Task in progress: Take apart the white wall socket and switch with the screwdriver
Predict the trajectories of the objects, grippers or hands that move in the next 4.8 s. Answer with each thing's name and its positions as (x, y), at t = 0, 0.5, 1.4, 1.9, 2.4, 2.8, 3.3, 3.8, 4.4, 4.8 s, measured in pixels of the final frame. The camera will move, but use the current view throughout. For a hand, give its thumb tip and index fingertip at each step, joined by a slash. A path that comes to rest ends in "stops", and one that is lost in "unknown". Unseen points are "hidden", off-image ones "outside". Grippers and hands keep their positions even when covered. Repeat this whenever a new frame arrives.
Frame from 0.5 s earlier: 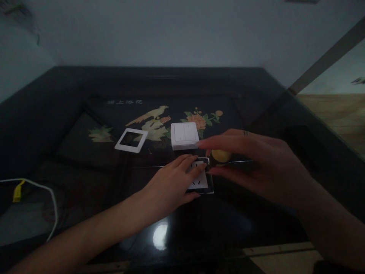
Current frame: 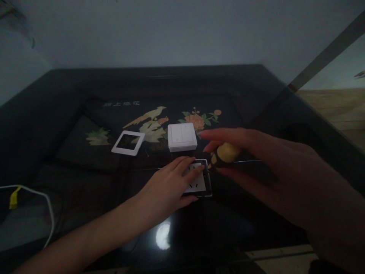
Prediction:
yellow and black screwdriver: hidden hidden hidden (261, 120) (279, 115) (293, 108) (288, 106) (258, 119) (247, 165) (220, 161)
left hand: (191, 197)/(200, 171) (191, 197)/(201, 169) (191, 195)/(202, 167) (197, 177)/(203, 172) (202, 176)/(201, 174) (200, 172)/(200, 171) (201, 191)/(207, 160) (190, 193)/(202, 169) (188, 197)/(200, 164) (187, 196)/(200, 164)
right hand: (219, 164)/(191, 144) (220, 175)/(193, 157) (215, 168)/(192, 151) (248, 123)/(243, 95) (259, 121)/(256, 89) (280, 114)/(272, 74) (265, 112)/(266, 77) (233, 130)/(226, 100) (229, 164)/(224, 158) (219, 174)/(208, 166)

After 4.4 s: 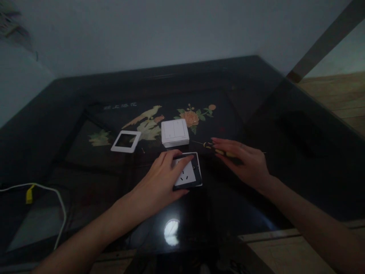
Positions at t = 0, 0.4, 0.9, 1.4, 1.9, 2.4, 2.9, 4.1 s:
yellow and black screwdriver: (221, 151) (205, 152) (204, 157) stops
black socket module with white face: (185, 171) (184, 175) (174, 164) (189, 179) (191, 180) (189, 192) (188, 189) (212, 156)
small metal screw: (195, 168) (195, 169) (187, 155) (204, 171) (206, 169) (201, 190) hidden (150, 150)
left hand: (182, 188)/(191, 157) (181, 188)/(191, 157) (177, 175)/(182, 147) (190, 191)/(200, 163) (194, 192)/(202, 168) (196, 185)/(202, 186) (198, 202)/(197, 204) (147, 151)/(150, 147)
right hand: (218, 155)/(213, 150) (211, 166)/(201, 160) (212, 168)/(200, 158) (205, 175)/(205, 184) (202, 174)/(202, 182) (196, 193)/(198, 202) (195, 194)/(194, 195) (219, 158)/(216, 157)

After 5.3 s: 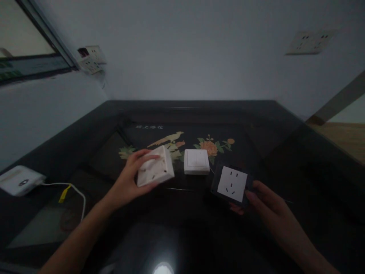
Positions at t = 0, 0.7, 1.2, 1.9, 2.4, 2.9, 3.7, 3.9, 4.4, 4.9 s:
black socket module with white face: (232, 183) (143, 178) (156, 154) (163, 137) (160, 144) stops
white socket back box: (155, 167) (129, 156) (133, 158) (137, 160) (134, 160) (128, 161) stops
white wall switch with box: (197, 161) (197, 161) (197, 161) (197, 161) (197, 161) (197, 161) (197, 161) (197, 162) (199, 166) (197, 199)
left hand: (157, 179)/(158, 158) (133, 161)/(126, 149) (138, 163)/(131, 151) (140, 168)/(135, 152) (136, 167)/(133, 152) (144, 166)/(151, 161) (168, 176)/(174, 166) (193, 176)/(193, 153) (195, 177)/(188, 148) (196, 184)/(191, 165)
right hand: (243, 190)/(237, 190) (151, 181)/(151, 180) (156, 154)/(159, 151) (166, 138)/(168, 132) (161, 154)/(160, 147) unknown

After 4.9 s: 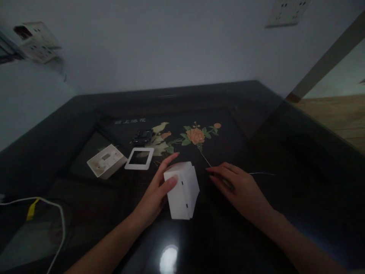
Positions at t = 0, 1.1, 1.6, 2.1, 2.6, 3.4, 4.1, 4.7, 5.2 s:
white wall switch with box: (182, 190) (190, 204) (190, 203) (186, 196) (186, 191) (183, 186) (183, 186) (185, 190) (183, 190)
left hand: (178, 175)/(176, 155) (202, 218)/(191, 169) (202, 226)/(193, 168) (197, 216)/(186, 169) (197, 208)/(191, 175) (194, 201)/(191, 176) (195, 201)/(188, 180) (198, 206)/(189, 187) (192, 196)/(183, 163)
right hand: (213, 175)/(206, 171) (192, 228)/(188, 178) (195, 235)/(191, 176) (190, 218)/(184, 178) (203, 206)/(185, 179) (198, 205)/(185, 177) (199, 205)/(187, 178) (199, 210)/(187, 179) (200, 202)/(195, 174)

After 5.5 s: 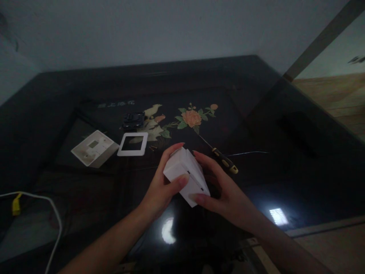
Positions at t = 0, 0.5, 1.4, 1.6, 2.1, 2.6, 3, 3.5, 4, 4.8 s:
left hand: (187, 176)/(180, 146) (195, 184)/(177, 144) (201, 189)/(192, 158) (202, 188)/(192, 159) (203, 187)/(189, 159) (205, 190)/(189, 162) (200, 190)/(193, 164) (200, 186)/(190, 157) (199, 185)/(184, 155) (190, 174)/(175, 148)
right hand: (192, 197)/(193, 155) (189, 196)/(191, 156) (207, 183)/(192, 160) (207, 182)/(191, 161) (204, 182)/(191, 160) (201, 180)/(190, 162) (204, 183)/(192, 164) (203, 183)/(191, 154) (210, 164)/(197, 161) (189, 193)/(190, 158)

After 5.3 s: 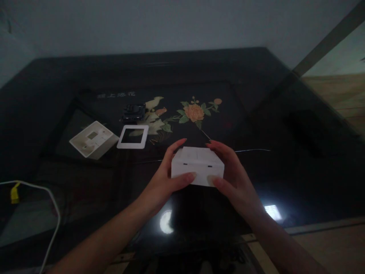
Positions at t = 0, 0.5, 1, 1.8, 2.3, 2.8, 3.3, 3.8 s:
white wall switch with box: (197, 166) (202, 171) (208, 173) (209, 174) (212, 172) (210, 169) (207, 166) (208, 165)
left hand: (198, 172)/(184, 141) (208, 192)/(195, 152) (215, 199)/(203, 156) (213, 197)/(203, 152) (197, 187)/(204, 152) (190, 184)/(209, 164) (186, 177)/(199, 162) (186, 175)/(196, 160)
right hand: (209, 177)/(212, 145) (207, 188)/(211, 146) (212, 189)/(209, 149) (201, 182)/(203, 158) (199, 182)/(202, 160) (195, 183)/(197, 162) (194, 175)/(195, 158) (194, 173)/(195, 155)

